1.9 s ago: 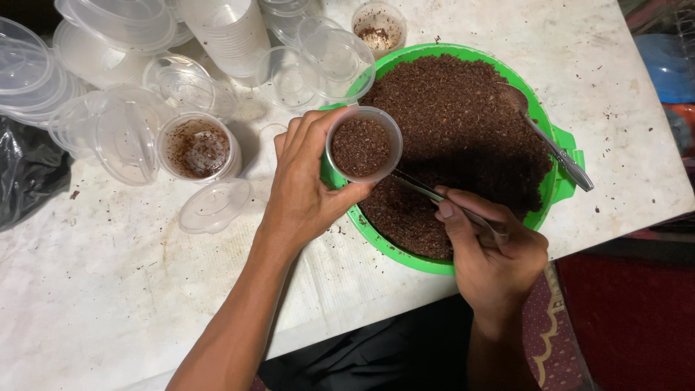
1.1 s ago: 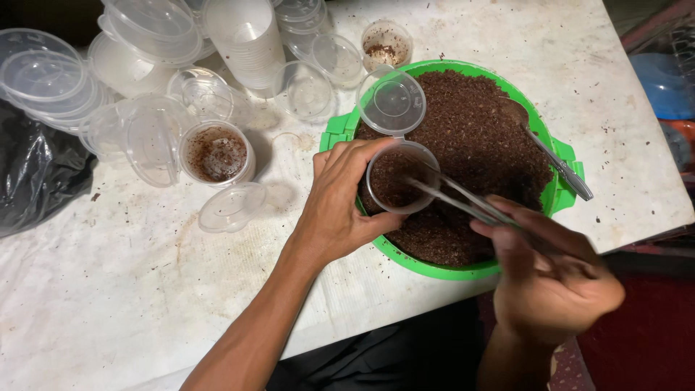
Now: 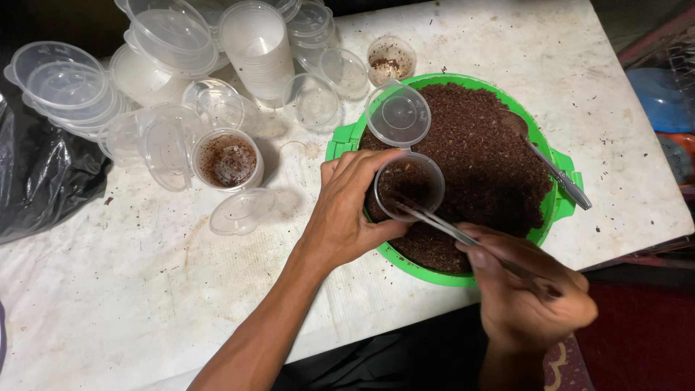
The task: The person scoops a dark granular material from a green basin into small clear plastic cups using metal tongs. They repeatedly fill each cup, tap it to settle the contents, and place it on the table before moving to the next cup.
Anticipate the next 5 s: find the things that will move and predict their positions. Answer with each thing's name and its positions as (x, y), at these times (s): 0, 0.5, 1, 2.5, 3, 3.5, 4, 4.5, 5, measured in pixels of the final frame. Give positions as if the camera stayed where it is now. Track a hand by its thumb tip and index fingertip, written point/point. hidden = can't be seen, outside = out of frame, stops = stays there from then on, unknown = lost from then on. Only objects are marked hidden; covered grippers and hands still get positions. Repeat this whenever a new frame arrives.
metal tongs: (476, 245) (485, 225) (555, 232) (502, 227) (505, 227) (475, 226) (495, 244) (547, 246) (503, 233)
left hand: (409, 225)/(404, 156) (406, 227)/(409, 160) (405, 216)/(395, 149) (410, 225)/(409, 158) (410, 229)/(410, 160) (409, 233)/(410, 159) (411, 230)/(409, 160) (410, 234)/(416, 164) (408, 209)/(400, 151)
right hand: (474, 244)/(483, 238) (493, 227)/(501, 222) (568, 233)/(571, 228) (496, 230)/(513, 223) (509, 221)/(517, 222) (477, 225)/(485, 222) (495, 242)/(506, 240) (558, 229)/(564, 240) (501, 233)/(509, 230)

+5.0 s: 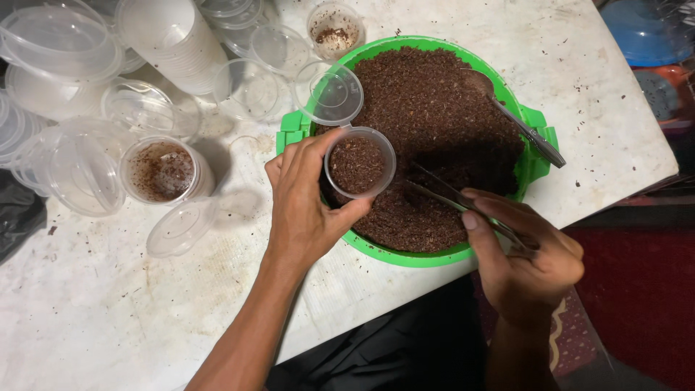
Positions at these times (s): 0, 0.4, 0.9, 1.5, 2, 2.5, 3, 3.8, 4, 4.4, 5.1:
metal tongs: (469, 209) (462, 201) (502, 226) (448, 214) (475, 223) (462, 215) (463, 241) (529, 228) (475, 231) (454, 223) (501, 227)
small clear cup with hinged lid, full of soil: (358, 164) (358, 165) (372, 178) (375, 180) (373, 179) (373, 177) (372, 178) (367, 172) (364, 169) (359, 167) (374, 178)
left hand: (369, 196)/(349, 134) (368, 196)/(348, 134) (382, 211)/(368, 144) (381, 218)/(369, 148) (378, 218)/(365, 144) (377, 216)/(364, 144) (378, 216)/(363, 144) (375, 207)/(358, 142) (373, 202)/(354, 138) (368, 202)/(349, 136) (386, 211)/(367, 146)
right hand: (468, 208)/(475, 204) (462, 199)/(467, 193) (511, 220)/(518, 228) (452, 214)/(460, 209) (472, 214)/(490, 214) (455, 208)/(463, 212) (453, 231)/(467, 231) (527, 212)/(542, 217) (473, 229)/(484, 226) (451, 221)/(455, 216) (507, 219)/(515, 226)

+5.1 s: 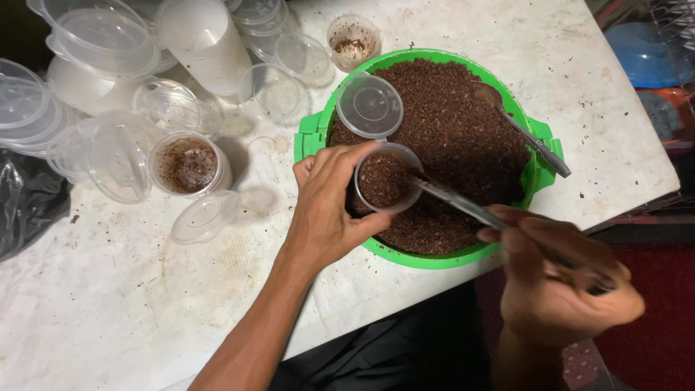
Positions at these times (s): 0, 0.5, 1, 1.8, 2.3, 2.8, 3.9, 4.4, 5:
metal tongs: (508, 229) (476, 221) (465, 213) (472, 219) (499, 222) (435, 227) (499, 224) (461, 217) (475, 226)
small clear cup with hinged lid, full of soil: (387, 179) (388, 180) (390, 182) (383, 179) (374, 171) (342, 151) (373, 171) (383, 181) (381, 176)
left hand: (396, 212)/(382, 148) (394, 214)/(382, 149) (394, 218)/(386, 150) (393, 212)/(378, 148) (386, 209)/(365, 141) (355, 184)/(329, 120) (381, 208)/(365, 138) (382, 217)/(375, 146) (384, 213)/(375, 142)
right hand: (515, 221)/(521, 229) (478, 214)/(485, 212) (467, 206)/(470, 205) (473, 213)/(479, 212) (505, 217)/(524, 226) (436, 228)/(439, 221) (510, 220)/(520, 230) (463, 213)/(477, 209) (474, 222)/(493, 215)

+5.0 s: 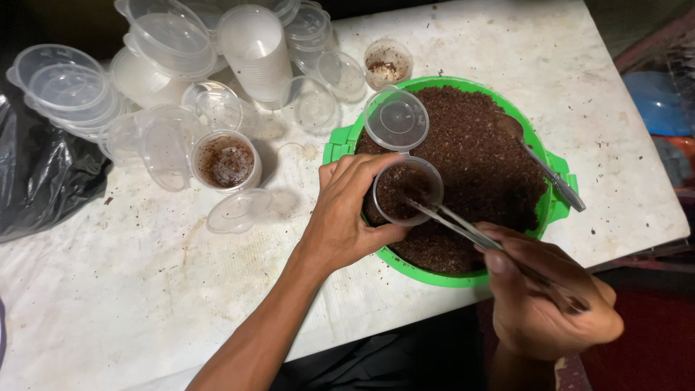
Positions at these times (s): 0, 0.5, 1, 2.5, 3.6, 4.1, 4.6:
metal tongs: (494, 249) (479, 234) (501, 241) (513, 227) (504, 246) (503, 257) (527, 251)
small clear cup with hinged lid, full of soil: (406, 192) (399, 185) (401, 178) (407, 190) (396, 203) (401, 203) (402, 209)
left hand: (404, 228)/(404, 160) (406, 223)/(400, 159) (413, 222)/(402, 157) (421, 224)/(410, 161) (420, 241)/(385, 188) (417, 245)/(385, 192) (424, 239)/(389, 195)
right hand: (493, 245)/(513, 240) (487, 236)/(489, 227) (524, 252)/(529, 238) (539, 236)/(543, 228) (518, 254)/(525, 245) (528, 275)/(528, 249) (545, 264)/(553, 254)

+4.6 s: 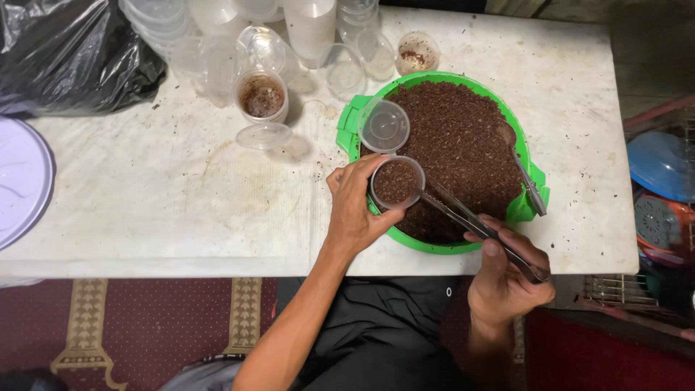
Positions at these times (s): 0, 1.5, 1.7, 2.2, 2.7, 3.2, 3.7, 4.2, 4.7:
metal tongs: (483, 229) (442, 174) (489, 134) (522, 108) (529, 125) (509, 179) (478, 182) (470, 181) (477, 188)
small clear cup with hinged lid, full of soil: (396, 182) (292, 205) stops
small clear cup with hinged lid and soil specks: (417, 54) (417, 54) (417, 54) (419, 56) (449, 77) (444, 122) (451, 152) (441, 152) (434, 152)
left hand: (405, 204)/(386, 159) (321, 222)/(291, 179) (389, 125)/(393, 98) (389, 59)/(393, 54) (411, 70)/(428, 43) (411, 148)/(416, 93) (434, 176)/(439, 127) (428, 178)/(442, 119) (413, 142)/(424, 116)
right hand: (494, 241)/(503, 235) (458, 177)/(459, 169) (501, 137)/(504, 129) (534, 109)/(537, 103) (545, 130)/(549, 128) (512, 186)/(521, 181) (477, 187)/(481, 180) (468, 184)/(476, 178) (478, 200)/(483, 192)

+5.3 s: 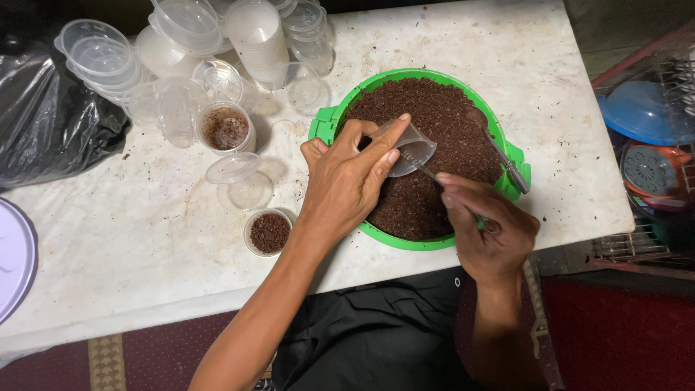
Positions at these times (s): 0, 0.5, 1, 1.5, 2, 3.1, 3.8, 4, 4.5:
metal tongs: (452, 190) (445, 188) (466, 185) (468, 189) (451, 185) (468, 188) (451, 193) (450, 191) (444, 183)
small clear cup with hinged lid and soil specks: (407, 149) (411, 152) (415, 147) (411, 141) (416, 146) (410, 150) (421, 149) (414, 153) (421, 152)
left hand: (394, 154)/(408, 116) (393, 159)/(410, 120) (401, 167)/(418, 130) (396, 163)/(407, 122) (407, 161)/(414, 115) (402, 168)/(415, 138) (411, 165)/(422, 130) (402, 147)/(413, 119) (402, 142)/(414, 122)
right hand: (445, 195)/(446, 191) (444, 191)/(444, 186) (463, 188)/(466, 183) (470, 198)/(471, 193) (454, 189)/(455, 184) (474, 196)/(478, 191) (453, 202)/(456, 197) (451, 198)/(458, 192) (446, 195)/(442, 192)

